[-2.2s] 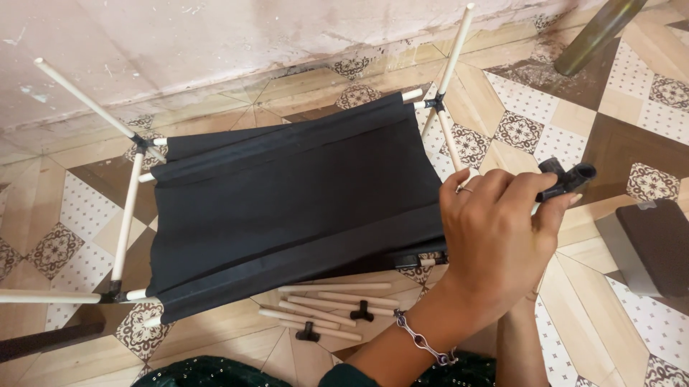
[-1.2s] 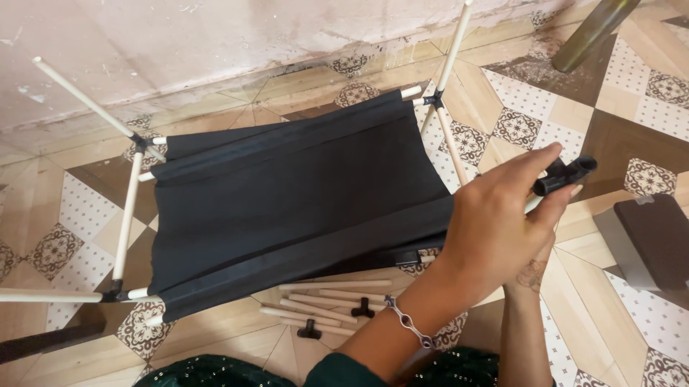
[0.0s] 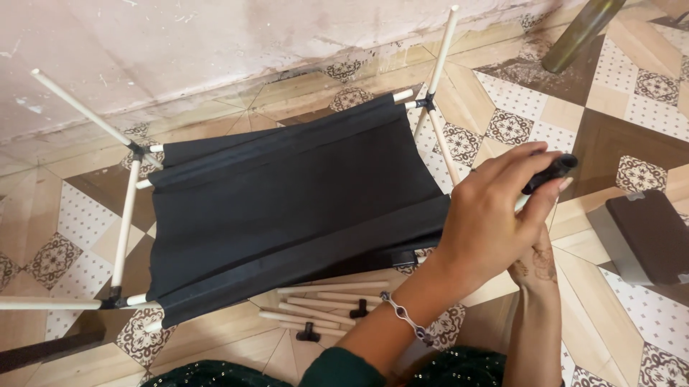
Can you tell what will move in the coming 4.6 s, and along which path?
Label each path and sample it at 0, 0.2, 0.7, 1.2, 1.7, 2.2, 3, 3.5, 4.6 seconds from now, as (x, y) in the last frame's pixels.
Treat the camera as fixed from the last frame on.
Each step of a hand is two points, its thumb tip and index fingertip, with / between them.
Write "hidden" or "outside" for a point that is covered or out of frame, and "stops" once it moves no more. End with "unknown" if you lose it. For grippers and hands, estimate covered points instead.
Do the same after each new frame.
black plastic corner connector: (553, 170) (552, 163) (547, 168) (543, 163) (539, 165) (547, 163) (546, 154) (538, 162) (546, 158)
left hand: (562, 183)/(548, 164) (560, 178)/(548, 158) (546, 185)/(541, 164) (550, 183)/(537, 161) (546, 185)/(535, 162) (558, 181)/(536, 164) (550, 166)/(534, 152) (551, 180)/(532, 159) (536, 190)/(537, 156)
right hand: (501, 220)/(500, 216) (501, 223)/(503, 215) (501, 218)/(500, 206) (495, 219)/(496, 207) (491, 219)/(487, 209) (493, 222)/(491, 210) (482, 211)/(489, 192) (486, 217)/(483, 212) (526, 197)/(491, 189)

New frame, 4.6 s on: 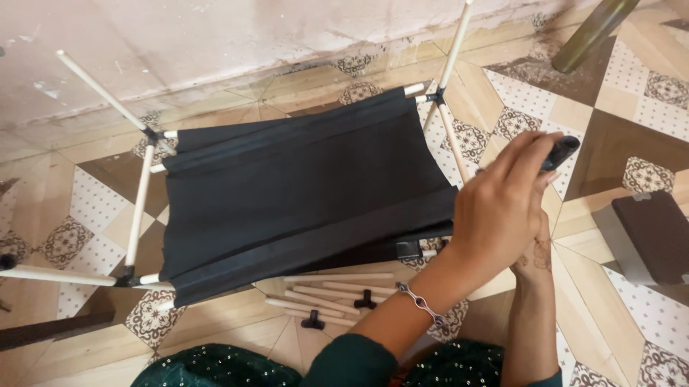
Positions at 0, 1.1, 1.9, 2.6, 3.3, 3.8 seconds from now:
black plastic corner connector: (560, 152) (574, 147) (574, 147) hidden hidden hidden
black plastic corner connector: (312, 321) (312, 321) (318, 309) (312, 298) (313, 293) (317, 307)
black plastic corner connector: (365, 301) (365, 301) (360, 294) (354, 295) (333, 300) (327, 299)
left hand: (552, 179)/(554, 144) (326, 326)/(322, 299) (315, 317)/(312, 299) (305, 308)/(305, 291) (308, 306)/(301, 293) (313, 314)/(306, 300)
right hand: (539, 189)/(503, 182) (378, 284)/(375, 276) (361, 303)/(359, 289) (355, 303)/(353, 290) (335, 307)/(335, 292) (336, 304)/(335, 290)

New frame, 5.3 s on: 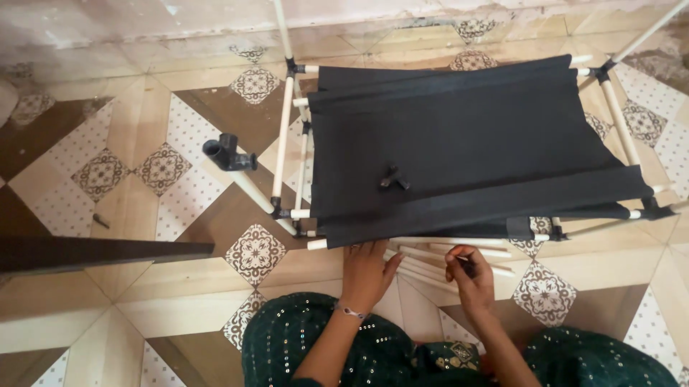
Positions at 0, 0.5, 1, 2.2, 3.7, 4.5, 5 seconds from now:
black plastic corner connector: (466, 264) (458, 253) (459, 248) hidden (428, 151) (365, 15) outside
left hand: (400, 256)/(387, 237) (399, 247)/(393, 235) (401, 249)/(397, 248) (427, 268)/(443, 256) (377, 210)/(438, 183) outside outside
right hand: (446, 258)/(449, 255) (425, 274)/(438, 244) (425, 269)/(444, 236) (452, 270)/(446, 260) (418, 170)/(419, 137) (366, 33)/(355, 10) outside

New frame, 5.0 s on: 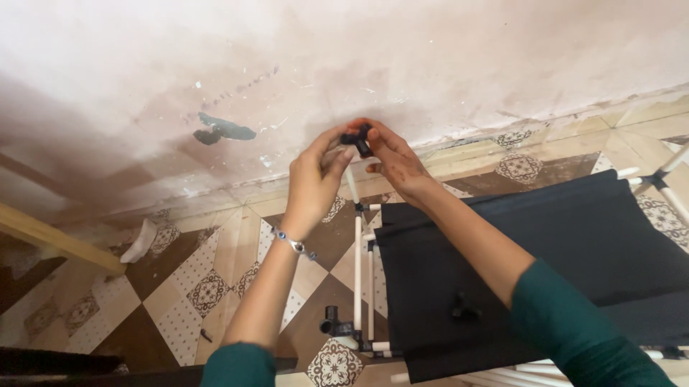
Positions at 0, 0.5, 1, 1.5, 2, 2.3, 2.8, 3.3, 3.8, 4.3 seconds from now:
black plastic corner connector: (357, 139) (327, 154) (333, 149) (336, 148) (343, 150) stops
left hand: (348, 152)/(342, 128) (323, 151)/(320, 142) (324, 144)/(328, 144) (332, 141)/(331, 142) (346, 146)/(341, 144) (345, 151)/(342, 146) (343, 152)/(341, 142) (352, 154)/(340, 144) (345, 150)/(342, 144) (344, 151)/(335, 148)
right hand: (373, 130)/(354, 128) (342, 170)/(344, 145) (338, 169)/(335, 166) (339, 170)/(337, 167) (345, 172)/(341, 163) stops

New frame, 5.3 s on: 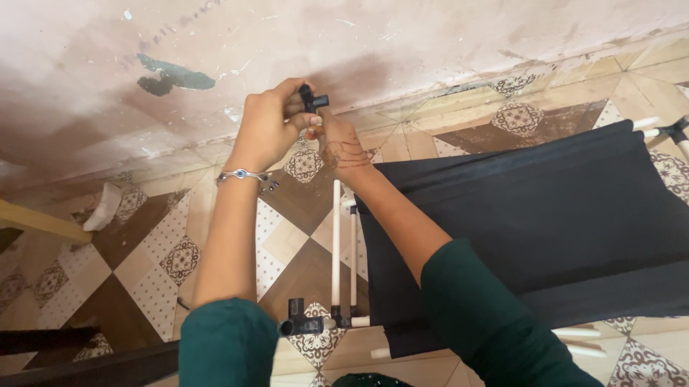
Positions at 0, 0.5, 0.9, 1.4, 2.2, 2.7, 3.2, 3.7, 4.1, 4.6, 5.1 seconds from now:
left hand: (314, 120)/(310, 88) (319, 110)/(303, 82) (314, 118)/(309, 85) (314, 110)/(297, 81) (314, 115)/(309, 82) (308, 115)/(305, 82) (322, 104)/(307, 94) (317, 97)/(308, 89) (314, 95)/(302, 94) (318, 94)/(315, 90) (318, 93)/(312, 89)

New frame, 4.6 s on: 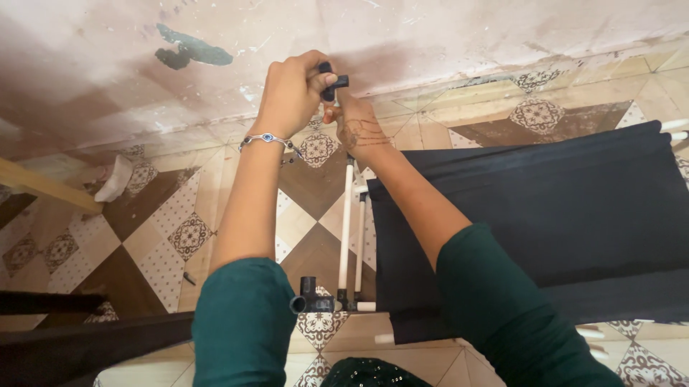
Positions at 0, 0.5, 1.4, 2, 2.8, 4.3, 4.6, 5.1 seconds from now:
left hand: (334, 74)/(332, 70) (335, 73)/(329, 69) (333, 72)/(329, 68) (334, 72)/(325, 64) (395, 166)/(410, 124) (506, 355)/(514, 332) (507, 362)/(520, 336) (492, 344)/(495, 319)
right hand: (341, 110)/(331, 93) (339, 107)/(332, 93) (338, 107)/(335, 98) (339, 108)/(336, 93) (412, 165)/(404, 141) (527, 353)/(523, 333) (534, 350)/(530, 334) (586, 339)/(591, 331)

